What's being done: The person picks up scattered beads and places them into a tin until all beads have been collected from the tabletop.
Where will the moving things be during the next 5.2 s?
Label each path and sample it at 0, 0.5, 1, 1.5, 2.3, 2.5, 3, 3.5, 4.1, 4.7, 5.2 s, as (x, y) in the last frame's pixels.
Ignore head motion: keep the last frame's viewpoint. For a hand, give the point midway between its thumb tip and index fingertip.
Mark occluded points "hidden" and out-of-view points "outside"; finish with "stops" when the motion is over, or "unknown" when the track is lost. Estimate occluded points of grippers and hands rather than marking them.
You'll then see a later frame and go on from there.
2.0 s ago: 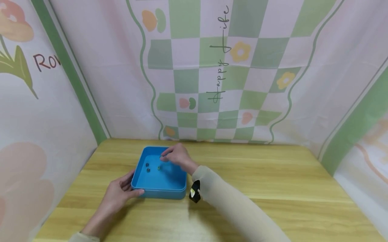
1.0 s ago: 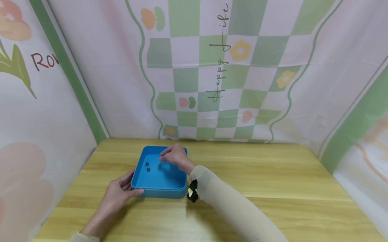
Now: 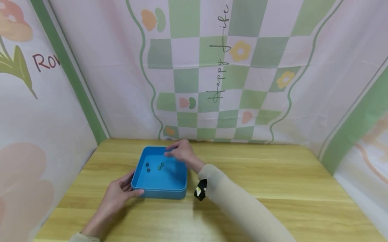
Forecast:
blue glass bead: hidden (206, 172) (206, 172) (206, 172) (206, 172) (206, 172) (206, 172) (206, 172) (206, 171) (202, 165) (198, 164)
right hand: (174, 152) (198, 152) (210, 160) (215, 168) (214, 171) (214, 172) (214, 173) (214, 173) (214, 171) (211, 167) (206, 164)

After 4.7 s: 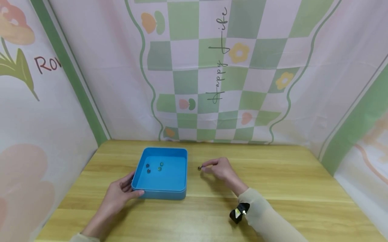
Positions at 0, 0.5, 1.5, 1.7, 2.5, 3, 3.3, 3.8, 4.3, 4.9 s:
blue glass bead: (202, 166) (198, 164) (179, 156) (175, 156) (167, 156) (165, 157) (162, 158) (161, 159) (162, 170) (162, 170)
right hand: (211, 168) (206, 165) (188, 157) (184, 157) (175, 156) (172, 158) (171, 159) (170, 159) (171, 159) (183, 155)

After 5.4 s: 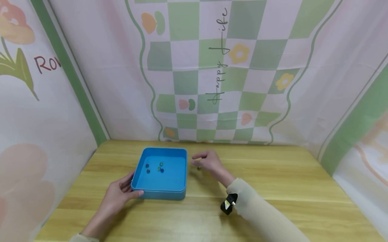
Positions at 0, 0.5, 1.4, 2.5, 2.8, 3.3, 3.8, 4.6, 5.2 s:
dark amber glass bead: (198, 168) (198, 168) (198, 168) (199, 168) (199, 167) (199, 167) (199, 166) (189, 160) (176, 159)
right hand: (200, 160) (207, 165) (207, 168) (207, 169) (207, 168) (207, 168) (207, 167) (197, 161) (184, 159)

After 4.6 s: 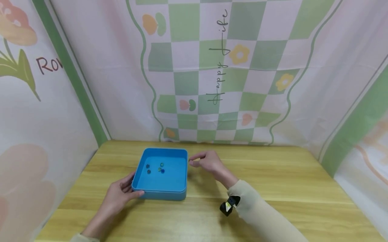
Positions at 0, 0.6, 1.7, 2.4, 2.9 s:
dark amber glass bead: (190, 161) (177, 159) (160, 162) (156, 165) (155, 166)
right hand: (197, 162) (185, 160) (168, 163) (164, 167) (163, 168)

